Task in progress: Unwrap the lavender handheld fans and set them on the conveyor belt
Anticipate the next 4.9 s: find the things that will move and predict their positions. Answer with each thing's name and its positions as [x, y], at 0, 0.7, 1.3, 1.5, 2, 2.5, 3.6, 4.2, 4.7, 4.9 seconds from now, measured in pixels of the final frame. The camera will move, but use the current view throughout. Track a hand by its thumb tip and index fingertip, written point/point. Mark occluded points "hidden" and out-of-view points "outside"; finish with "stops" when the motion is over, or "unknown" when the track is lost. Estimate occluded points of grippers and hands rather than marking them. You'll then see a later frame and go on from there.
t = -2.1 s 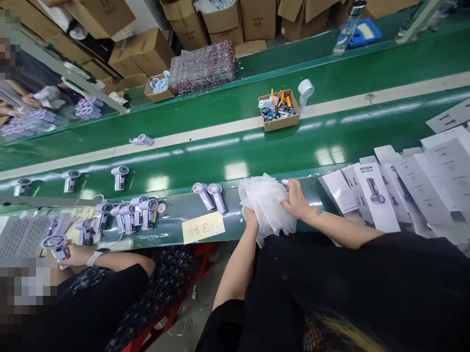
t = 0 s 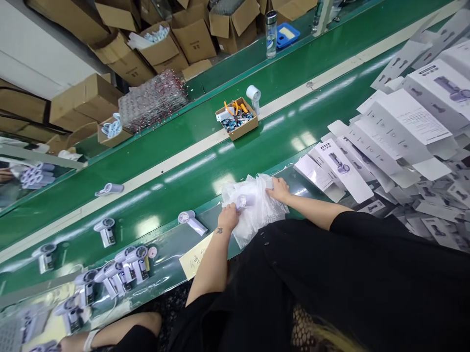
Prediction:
lavender handheld fan: [192, 221] [210, 203] [331, 207] [319, 219] [312, 218] [308, 219] [283, 199] [258, 146] hidden hidden
single bubble wrap bag: hidden [281, 193] [281, 186] [287, 187] [294, 181] [287, 189] [297, 199] [258, 142] [255, 126] [257, 128]
white fan retail box: [343, 169] [343, 169] [343, 169] [343, 169] [343, 169] [343, 169] [342, 165] [280, 119] [269, 135] [268, 121]
left hand: [240, 214]/[238, 209] [217, 210]/[220, 213] [289, 207]/[291, 206] [292, 199]/[294, 201] [296, 204]/[298, 206] [301, 205]/[300, 206] [287, 190]/[280, 188] [247, 138]/[241, 138] [263, 130]/[263, 128] [281, 130]/[281, 128]
right hand: [267, 189]/[271, 180] [289, 183]/[289, 180] [329, 206]/[325, 196] [323, 217]/[314, 202] [305, 206]/[308, 201] [307, 204]/[308, 208] [365, 196]/[362, 186] [281, 113]/[278, 115] [264, 130]/[263, 130] [268, 126]/[270, 127]

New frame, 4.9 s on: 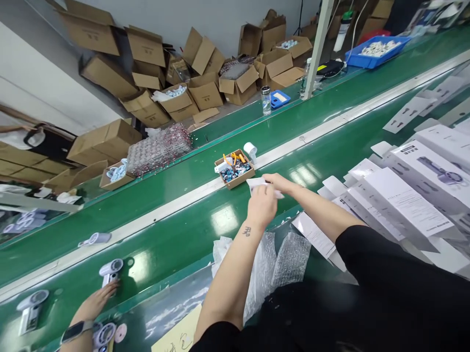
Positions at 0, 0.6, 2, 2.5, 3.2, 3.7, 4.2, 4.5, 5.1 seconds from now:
pile of bubble wrap bags: [262, 266] [262, 266] [262, 266] [257, 266] [250, 266] [246, 258] stops
single bubble wrap bag: [253, 190] [261, 195] hidden hidden hidden hidden hidden hidden hidden
white fan retail box: [262, 187] [259, 191] [284, 185] stops
white fan retail box: [314, 235] [314, 235] [314, 235] [314, 235] [314, 235] [314, 235] [305, 227] [288, 238] [279, 238]
left hand: [275, 197]/[276, 192] [269, 206]/[266, 194] [266, 291]/[269, 285] [257, 249]/[255, 248] [255, 242]/[255, 232] [270, 278]/[270, 263] [278, 288]/[278, 279] [277, 290]/[277, 277] [267, 298]/[272, 288]
right hand: [263, 187]/[265, 187] [261, 185]/[260, 187] [285, 255]/[281, 236] [292, 258]/[289, 238] [284, 248]/[278, 242] [287, 265]/[276, 257] [317, 249]/[307, 249] [298, 235]/[299, 236] [291, 245]/[293, 232]

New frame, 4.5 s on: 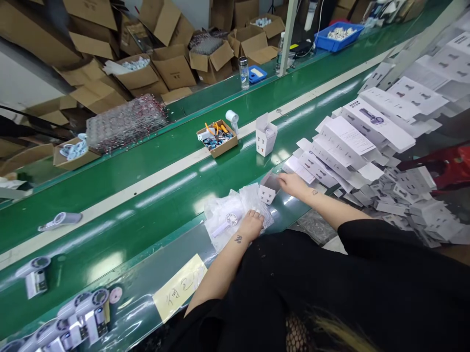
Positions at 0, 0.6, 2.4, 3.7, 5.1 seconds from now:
left hand: [263, 227]/[263, 219] [256, 231]/[259, 224] outside outside unknown
right hand: [278, 179]/[279, 182] [272, 186]/[274, 178] outside outside unknown

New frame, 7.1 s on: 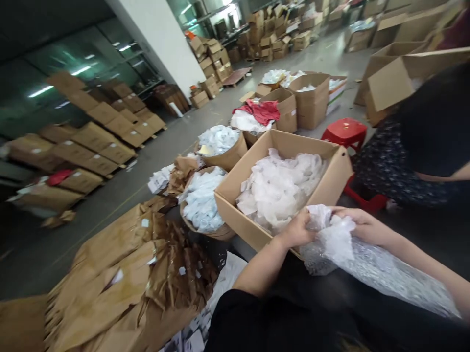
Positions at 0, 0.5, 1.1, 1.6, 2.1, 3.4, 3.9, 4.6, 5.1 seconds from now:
bunch of bubble wrap bags: [360, 259] [341, 234] [339, 229] [352, 240] [338, 227] [342, 235] [318, 229] [329, 237] [349, 240]
left hand: [325, 233]/[323, 220] [313, 213]/[308, 214] [283, 205]/[281, 202] [299, 211]/[303, 211] [280, 191]/[281, 191] [303, 193]/[301, 181] unknown
right hand: [341, 228]/[336, 231] [338, 209]/[343, 203] [340, 207]/[343, 204] [335, 216]/[328, 214] [349, 219]/[340, 218] [337, 218]/[332, 215] [325, 215]/[325, 206] [334, 220]/[329, 213] [353, 205]/[353, 201]

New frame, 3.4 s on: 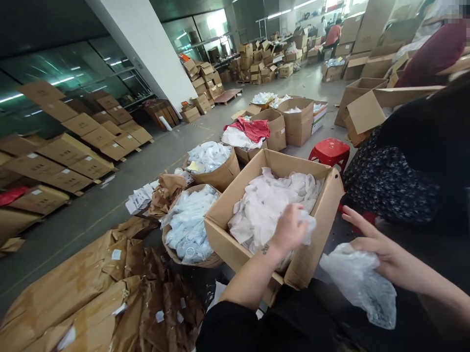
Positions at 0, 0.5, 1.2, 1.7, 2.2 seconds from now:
bunch of bubble wrap bags: [360, 281] [329, 268] [345, 283] [369, 288] [363, 250]
right hand: [351, 258]/[343, 253] [335, 252]/[333, 239] [347, 260]/[339, 251] [368, 245]/[365, 238] [371, 233]/[362, 221]

